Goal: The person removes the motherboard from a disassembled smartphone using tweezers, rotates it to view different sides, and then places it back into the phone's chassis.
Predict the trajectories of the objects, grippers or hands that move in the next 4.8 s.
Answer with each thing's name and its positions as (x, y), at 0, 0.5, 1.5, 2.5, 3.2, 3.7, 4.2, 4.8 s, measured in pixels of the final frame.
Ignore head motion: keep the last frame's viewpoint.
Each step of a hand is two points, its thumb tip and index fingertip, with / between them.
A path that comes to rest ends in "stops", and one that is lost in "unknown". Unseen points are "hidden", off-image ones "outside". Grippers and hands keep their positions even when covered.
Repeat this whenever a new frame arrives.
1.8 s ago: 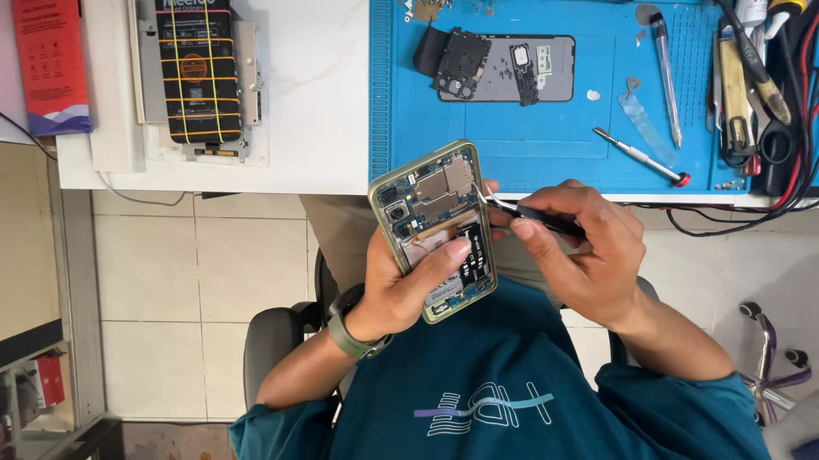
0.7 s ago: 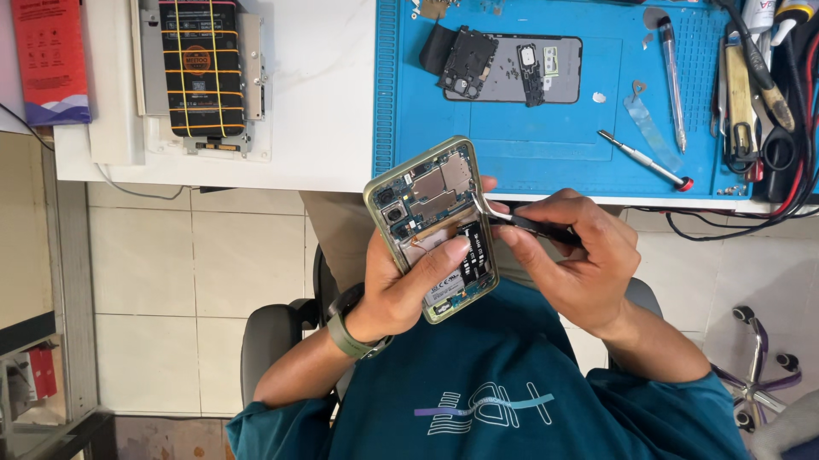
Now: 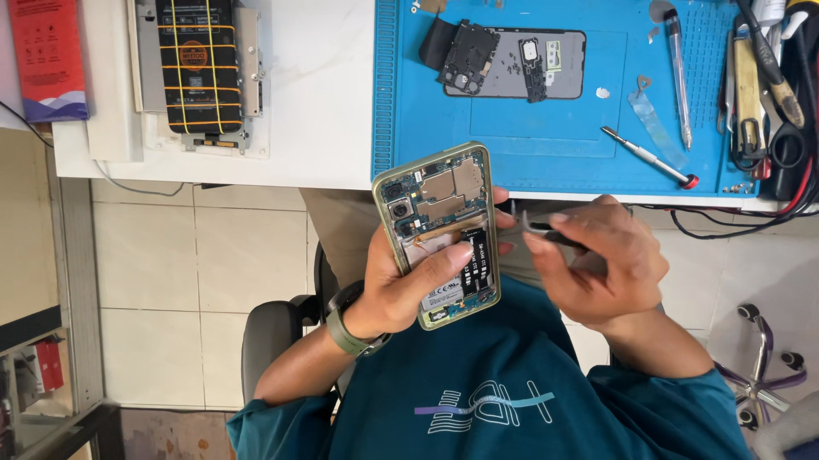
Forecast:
green smartphone chassis: (440, 235) (443, 239) (435, 249) (444, 255) (440, 254) (447, 253) (454, 263) (443, 245)
blue phone motherboard: (434, 193) (441, 199) (437, 192) (457, 202) (454, 203) (458, 200) (474, 211) (671, 124)
black curved-tip tweezers: (563, 236) (535, 240) (520, 249) (545, 242) (557, 271) (514, 271) (535, 277) (736, 201)
left hand: (466, 256)/(482, 191) (472, 269)/(483, 201) (393, 247)/(474, 189) (420, 254)/(483, 198) (416, 250)/(457, 197) (415, 241)/(464, 195) (421, 250)/(472, 207) (404, 225)/(468, 174)
right hand: (532, 244)/(568, 229) (510, 260)/(525, 236) (506, 265)/(535, 249) (510, 257)/(539, 233) (517, 233)/(524, 208) (497, 232)/(493, 217) (512, 251)/(518, 226) (657, 194)/(674, 186)

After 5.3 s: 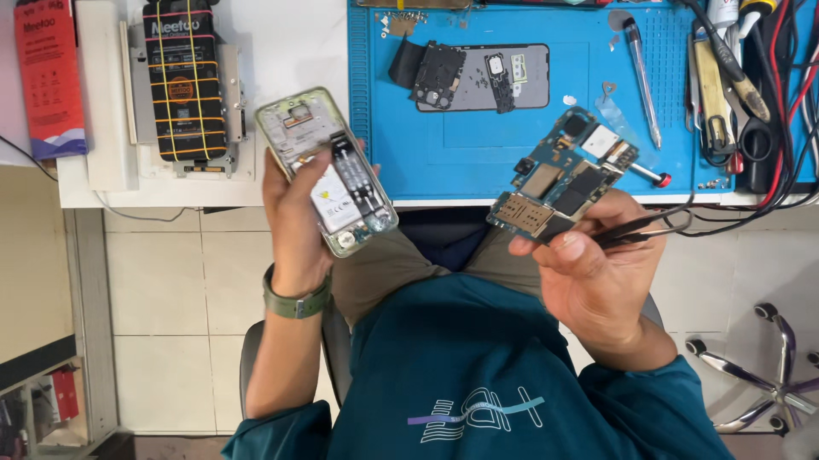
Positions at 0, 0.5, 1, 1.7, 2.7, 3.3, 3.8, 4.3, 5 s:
green smartphone chassis: (326, 171) (339, 144) (348, 135) (357, 132) stops
blue phone motherboard: (564, 175) (585, 196) (541, 212) (555, 294) (571, 309) (567, 302) (627, 286) (632, 318) (627, 326)
black curved-tip tweezers: (624, 233) (650, 229) (636, 230) (642, 244) (671, 322) (667, 324) (712, 316) (726, 351) (722, 367)
left hand: (329, 162)/(309, 134) (340, 136)/(313, 101) (351, 136)/(314, 107) (534, 372)/(534, 253) (547, 388)/(529, 289) (551, 372)/(490, 263) (601, 351)/(550, 233) (622, 386)/(533, 262) (627, 397)/(532, 267)
right hand: (563, 249)/(578, 217) (597, 246)/(591, 222) (576, 254)/(563, 240) (602, 260)/(576, 265) (578, 356)/(620, 253) (622, 376)/(602, 259) (696, 363)/(660, 248) (698, 392)/(658, 279) (673, 401)/(653, 288)

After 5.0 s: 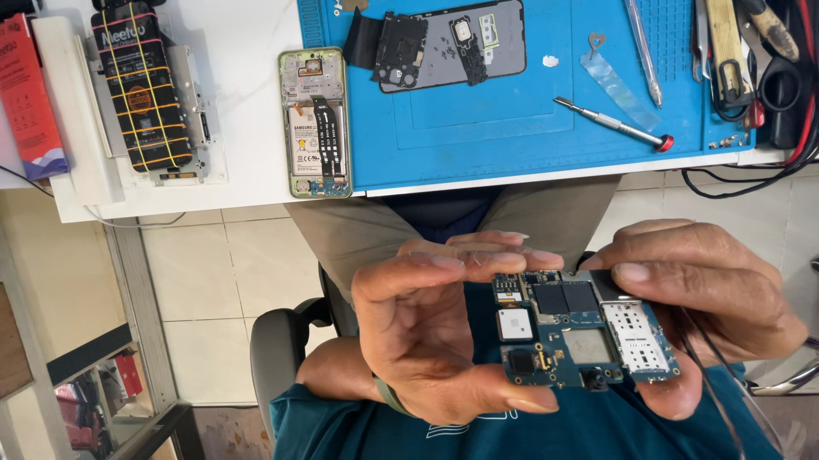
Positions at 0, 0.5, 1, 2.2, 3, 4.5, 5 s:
blue phone motherboard: (582, 328) (579, 327) (573, 328) (491, 308) (493, 280) (486, 274) (485, 275)
black curved-tip tweezers: (704, 364) (698, 363) (699, 374) (615, 383) (596, 303) (590, 327) (589, 329)
left hand: (549, 423)/(452, 278) (520, 396)/(461, 266) (511, 379)/(462, 256) (402, 344)/(433, 194) (448, 239)/(515, 174) (410, 343)/(518, 209) (405, 335)/(513, 224)
right hand: (648, 401)/(631, 275) (647, 410)/(639, 281) (630, 394)/(638, 292) (537, 337)/(569, 317) (508, 338)/(569, 230) (553, 295)/(577, 262) (544, 301)/(573, 269)

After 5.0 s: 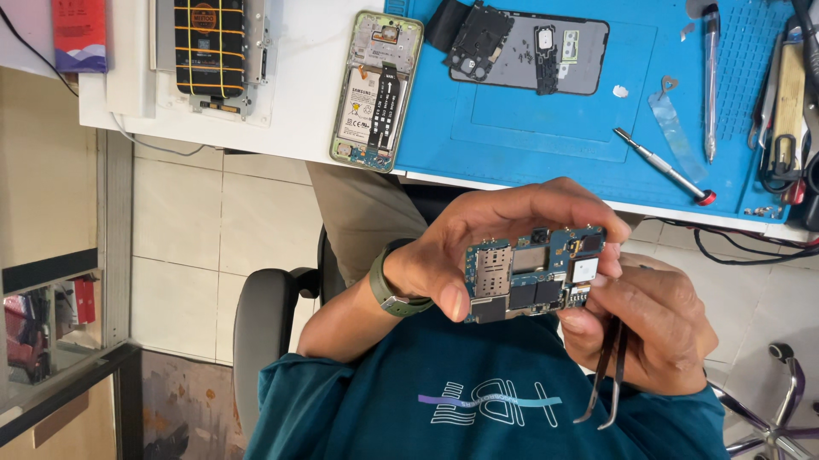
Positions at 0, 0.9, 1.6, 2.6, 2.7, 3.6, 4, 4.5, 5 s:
blue phone motherboard: (534, 275) (538, 290) (541, 290) (541, 293) (546, 292) (554, 301) (556, 296) (545, 291) (541, 288)
black curved-tip tweezers: (613, 351) (610, 360) (618, 376) (624, 378) (629, 371) (628, 371) (626, 364) (620, 358) (618, 360)
left hand: (466, 310)/(601, 227) (461, 327)/(593, 250) (462, 313)/(601, 255) (467, 321)/(591, 250) (475, 336)/(592, 247) (492, 355)/(582, 236) (493, 350)/(587, 235) (484, 342)/(580, 233) (484, 334)/(582, 231)
right hand: (572, 315)/(609, 291) (561, 337)/(602, 305) (575, 350)/(611, 318) (579, 349)/(605, 307) (590, 336)/(617, 300) (600, 346)/(622, 305) (597, 339)/(619, 299) (587, 335)/(617, 299) (582, 336)/(614, 298)

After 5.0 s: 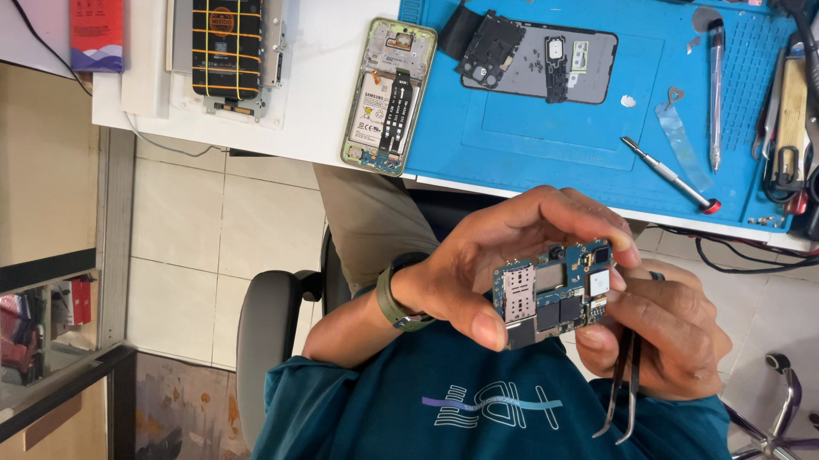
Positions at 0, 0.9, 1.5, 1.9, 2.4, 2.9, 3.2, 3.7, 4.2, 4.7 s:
blue phone motherboard: (553, 293) (554, 291) (555, 290) (553, 289) (544, 289) stops
black curved-tip tweezers: (627, 364) (626, 361) (626, 363) (625, 362) (617, 360) (610, 359) (610, 362) (612, 364) (613, 360) (612, 356)
left hand: (503, 336)/(600, 237) (503, 333)/(602, 239) (503, 329)/(603, 238) (501, 328)/(603, 240) (488, 326)/(600, 238) (480, 319)/(592, 236) (474, 316)/(590, 240) (480, 317)/(597, 243) stops
right hand: (591, 341)/(622, 303) (589, 340)/(623, 305) (589, 340)/(625, 305) (587, 338)/(622, 304) (578, 336)/(614, 307) (575, 337)/(612, 308) (572, 339)/(609, 312) (574, 342)/(606, 315) (575, 337)/(612, 310) (577, 336)/(611, 302)

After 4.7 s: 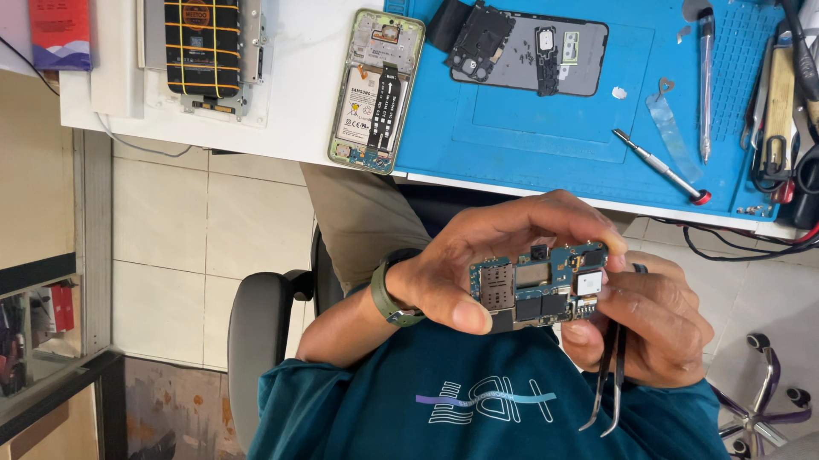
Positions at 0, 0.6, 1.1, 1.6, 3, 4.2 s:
blue phone motherboard: (537, 286) (535, 282) (539, 278) (527, 255) (535, 217) (544, 218)
black curved-tip tweezers: (612, 356) (608, 347) (610, 340) (605, 341) (687, 111) (687, 111)
left hand: (482, 324)/(601, 242) (479, 325)/(593, 240) (487, 326)/(587, 239) (465, 280)/(591, 216) (528, 285)/(543, 165) (541, 282)/(555, 171)
right hand: (575, 335)/(609, 300) (570, 324)/(607, 293) (578, 317)/(608, 289) (570, 313)/(601, 283) (575, 205)/(578, 188) (570, 204)/(579, 190)

